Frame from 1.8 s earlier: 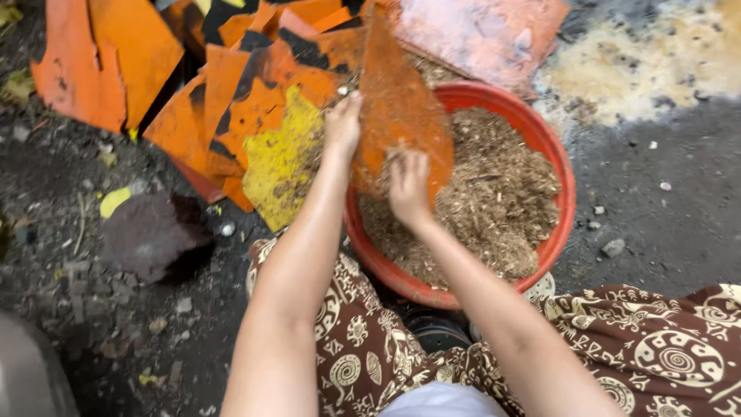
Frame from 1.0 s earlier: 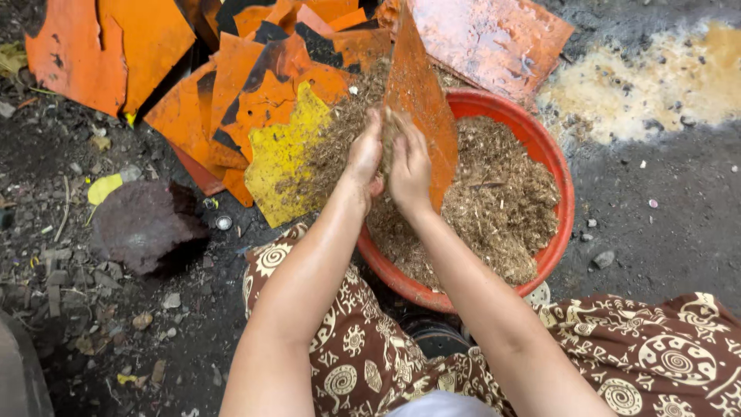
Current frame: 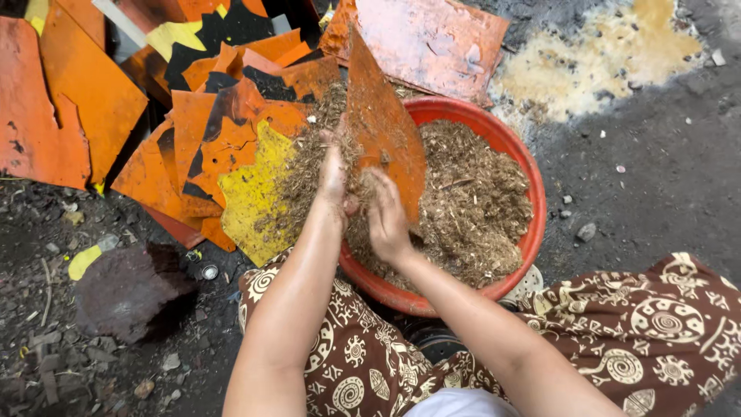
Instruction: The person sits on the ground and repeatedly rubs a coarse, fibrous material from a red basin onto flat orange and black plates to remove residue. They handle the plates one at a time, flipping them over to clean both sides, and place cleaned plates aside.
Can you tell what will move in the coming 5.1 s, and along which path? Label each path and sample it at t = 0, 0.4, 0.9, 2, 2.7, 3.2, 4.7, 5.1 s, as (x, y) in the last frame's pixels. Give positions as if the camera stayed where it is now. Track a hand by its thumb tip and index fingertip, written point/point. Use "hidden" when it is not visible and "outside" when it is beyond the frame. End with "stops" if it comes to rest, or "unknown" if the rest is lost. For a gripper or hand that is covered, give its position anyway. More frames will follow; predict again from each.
orange rectangular plate: (383, 125) (383, 126) (371, 104) (361, 128) (370, 141) (396, 133) (374, 111) (384, 97)
left hand: (325, 128)/(345, 118) (346, 126)/(347, 109) (351, 118)/(346, 103) (311, 140)/(312, 132) (319, 138)/(309, 140) (357, 125)/(353, 122) (338, 118)/(327, 120) (351, 112)/(340, 95)
right hand: (364, 173)/(361, 149) (373, 162)/(371, 139) (385, 150)/(387, 142) (339, 113)/(346, 83) (363, 181)/(364, 159) (387, 150)/(393, 124) (385, 178)/(383, 159) (369, 172)/(369, 144)

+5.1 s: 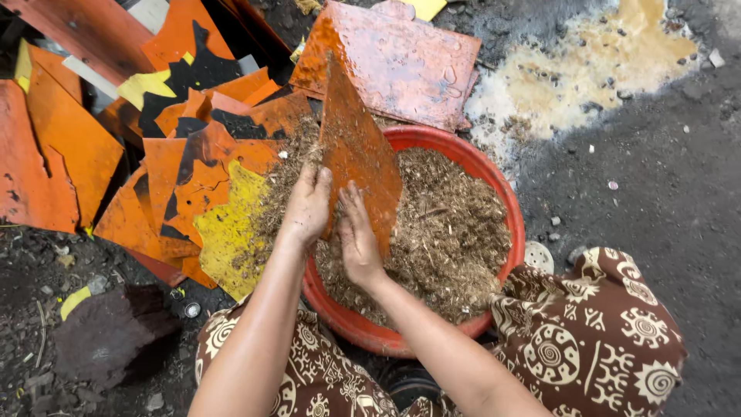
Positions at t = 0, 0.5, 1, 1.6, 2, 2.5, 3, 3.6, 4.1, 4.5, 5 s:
orange rectangular plate: (359, 156) (367, 186) (367, 172) (365, 189) (365, 183) (366, 173) (367, 181) (371, 170) (373, 167) (349, 195) (349, 193)
left hand: (325, 173)/(316, 155) (338, 224)/(320, 167) (341, 216)/(331, 158) (349, 204)/(336, 169) (348, 183)/(351, 166) (337, 180)/(346, 165) (336, 182)/(346, 162) (348, 176)/(349, 165) (350, 177)/(355, 164) (316, 192)/(321, 181) (325, 195)/(318, 185)
right hand: (346, 228)/(348, 198) (348, 175)/(350, 150) (367, 136)/(368, 122) (349, 161)/(351, 136) (358, 179)/(360, 165) (348, 235)/(347, 197) (356, 258)/(361, 213) (361, 242)/(369, 217) (362, 223)/(359, 188) (365, 241)/(373, 218) (367, 223)/(377, 207)

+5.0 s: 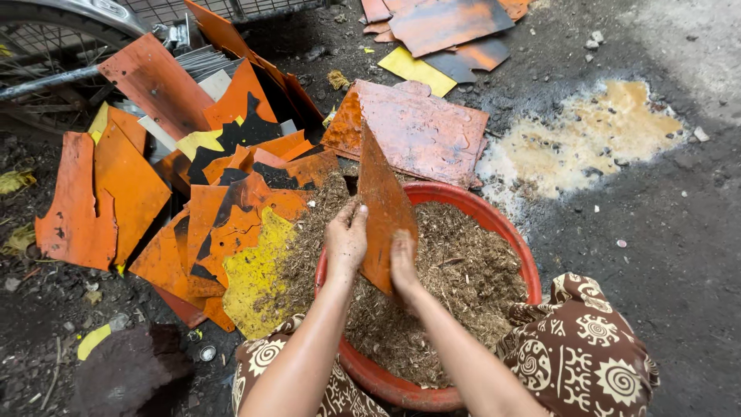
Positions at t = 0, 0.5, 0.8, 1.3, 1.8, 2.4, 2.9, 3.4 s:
orange rectangular plate: (383, 208) (373, 204) (372, 200) (380, 213) (476, 200) (518, 174) (400, 214) (344, 208)
left hand: (363, 209)/(354, 201) (339, 197)/(337, 191) (331, 194)/(331, 187) (342, 200)/(342, 192) (430, 206)/(434, 199) (386, 212)/(393, 221) (357, 226)/(337, 207) (299, 237)/(279, 217)
right hand: (397, 238)/(402, 227) (393, 246)/(403, 234) (355, 259)/(370, 228) (369, 310)/(402, 261) (487, 215)/(496, 199) (642, 187)/(631, 171) (482, 255)/(474, 247) (443, 324)/(446, 284)

